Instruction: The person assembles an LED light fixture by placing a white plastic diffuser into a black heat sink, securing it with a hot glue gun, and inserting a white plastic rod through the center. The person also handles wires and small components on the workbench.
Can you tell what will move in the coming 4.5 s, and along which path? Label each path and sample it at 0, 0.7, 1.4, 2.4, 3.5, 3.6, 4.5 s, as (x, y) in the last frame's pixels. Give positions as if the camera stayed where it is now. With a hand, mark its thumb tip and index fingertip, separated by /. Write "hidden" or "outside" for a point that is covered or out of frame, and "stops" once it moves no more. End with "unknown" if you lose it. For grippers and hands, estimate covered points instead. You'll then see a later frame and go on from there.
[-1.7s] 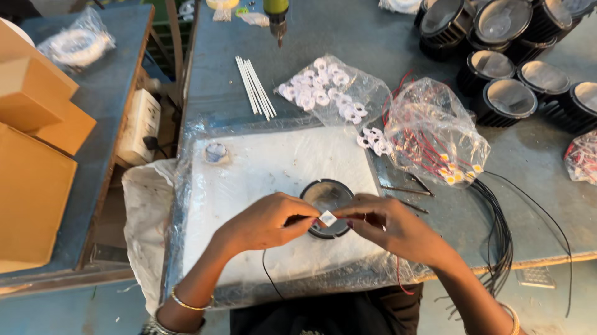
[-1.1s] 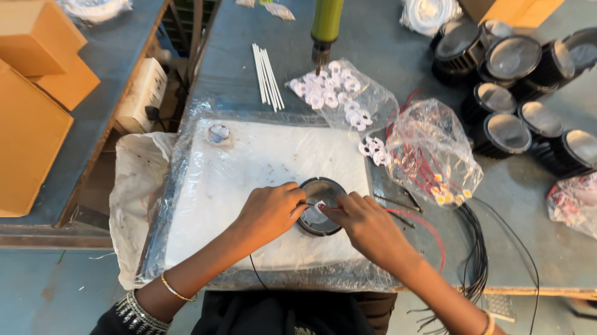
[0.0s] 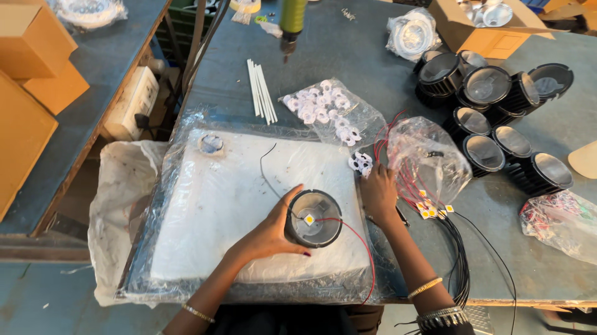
black round heat sink housing: (313, 219) (294, 245) (303, 248) (301, 246) (303, 246) stops
LED chip with red and black wires: (309, 220) (290, 245) (297, 249) stops
white plastic LED holder: (366, 170) (290, 241) (299, 249) stops
left hand: (309, 255)/(298, 186) (296, 285)/(271, 217) (292, 247)/(296, 235) (290, 256)/(295, 239) stops
right hand: (362, 180)/(375, 168) (295, 259)/(277, 239) (343, 219)/(337, 214) (345, 217)/(339, 210) (277, 180)/(279, 173) (277, 180)/(277, 174) (314, 229)/(313, 221)

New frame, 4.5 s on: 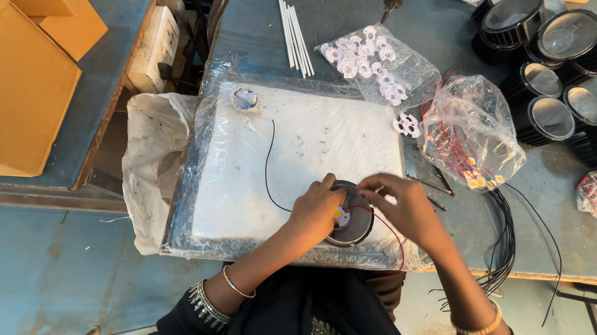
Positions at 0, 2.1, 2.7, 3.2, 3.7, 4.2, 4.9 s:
green electric screwdriver: (392, 6) outside (485, 163) (457, 198) (452, 198) (447, 192) (445, 200)
right hand: (363, 196)/(361, 187) outside (530, 196)/(422, 184) (475, 231)/(405, 196) (465, 229)/(400, 197) (460, 224)/(394, 192) (451, 229)/(389, 196)

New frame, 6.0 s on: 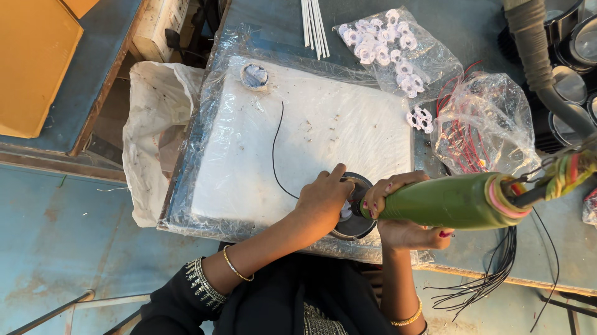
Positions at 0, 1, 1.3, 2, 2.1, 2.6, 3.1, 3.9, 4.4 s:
green electric screwdriver: (446, 201) (446, 200) (450, 200) (457, 215) (456, 214) (435, 189) (429, 175) (532, 89) (529, 98)
left hand: (335, 209)/(347, 192) (335, 210)/(345, 195) (334, 211)/(345, 194) (336, 207)/(349, 192) (336, 208)/(348, 193) (333, 208)/(344, 197) (334, 212)/(343, 198) (342, 208)/(343, 209) (346, 214)/(340, 213)
right hand: (455, 233)/(394, 190) (458, 238)/(395, 189) (462, 240)/(398, 187) (464, 251)/(397, 196) (464, 252)/(398, 198) (443, 217)/(393, 186) (453, 201)/(392, 175) (589, 147)/(466, 134) (583, 151)/(470, 140)

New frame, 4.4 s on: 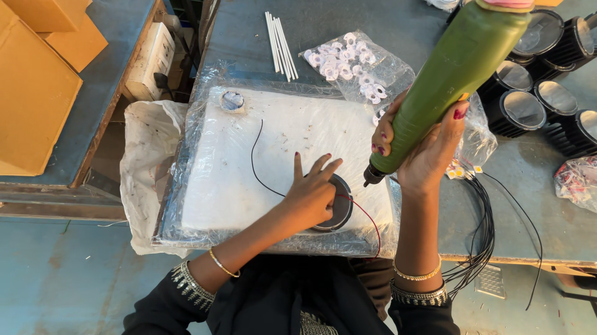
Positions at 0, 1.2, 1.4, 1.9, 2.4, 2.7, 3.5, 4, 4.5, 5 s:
green electric screwdriver: (448, 82) outside outside outside outside stops
small clear bag of screws: outside outside outside outside outside outside outside outside (283, 89) (299, 115)
left hand: (325, 210)/(318, 210) (233, 72)/(235, 95) (217, 73)/(233, 97) (221, 80)/(246, 100) (212, 76)/(238, 96) (212, 75)/(240, 97) (222, 81)/(239, 99) (223, 80)/(240, 98) (238, 77)/(236, 64) (285, 103)/(285, 102)
right hand: (473, 110)/(399, 120) outside/(430, 19) outside outside (256, 6)/outside (262, 3)/outside outside outside (291, 75)/(287, 73) (300, 94)/(303, 96)

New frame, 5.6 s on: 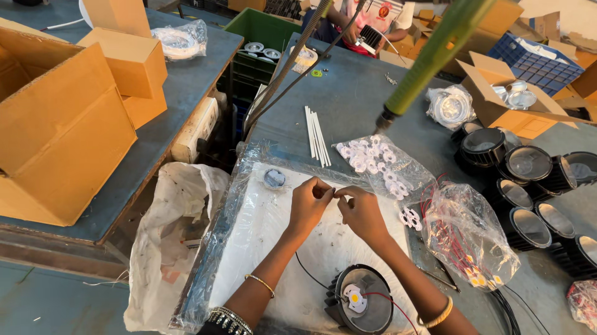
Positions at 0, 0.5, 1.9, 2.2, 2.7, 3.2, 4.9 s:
green electric screwdriver: (437, 51) (437, 51) (437, 51) (437, 51) (437, 51) (437, 51) (391, 121)
small clear bag of screws: (334, 201) (331, 202) (330, 193) stops
left hand: (332, 190)/(329, 192) (328, 198)/(328, 197) (331, 210)/(327, 184) (323, 187)/(327, 176) (326, 184)/(330, 181) (325, 185)/(329, 182) (318, 179)/(323, 171)
right hand: (339, 199)/(336, 197) (335, 203)/(337, 204) (365, 200)/(364, 198) (365, 228)/(363, 224) (380, 257)/(375, 251) (365, 304)/(364, 297) (457, 90)/(411, 107)

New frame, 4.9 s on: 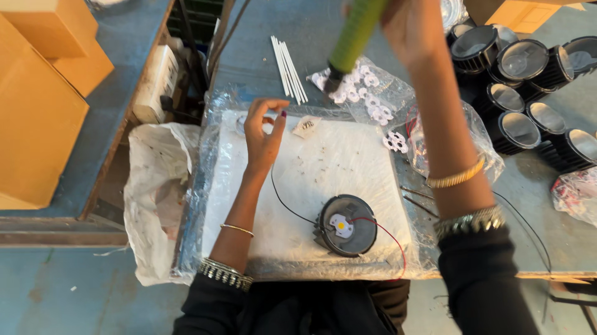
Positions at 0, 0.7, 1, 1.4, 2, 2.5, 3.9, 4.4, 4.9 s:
green electric screwdriver: (357, 33) (448, 181) (448, 190) (442, 190) (441, 195) (440, 209) (445, 143) (459, 69) (348, 47)
left hand: (285, 116)/(289, 106) (338, 228)/(343, 213) (334, 229)/(343, 213) (336, 231)/(341, 222) (338, 234)/(344, 217) (339, 238)/(343, 225) (348, 171)/(346, 166) (353, 155)/(349, 153) (324, 260)/(321, 257)
right hand: outside/(369, 5) (458, 202)/(405, 184) (455, 213)/(405, 193) (452, 215)/(399, 195) (455, 224)/(394, 201) (454, 240)/(390, 209) (478, 170)/(406, 165) (503, 92)/(440, 90) (344, 240)/(340, 214)

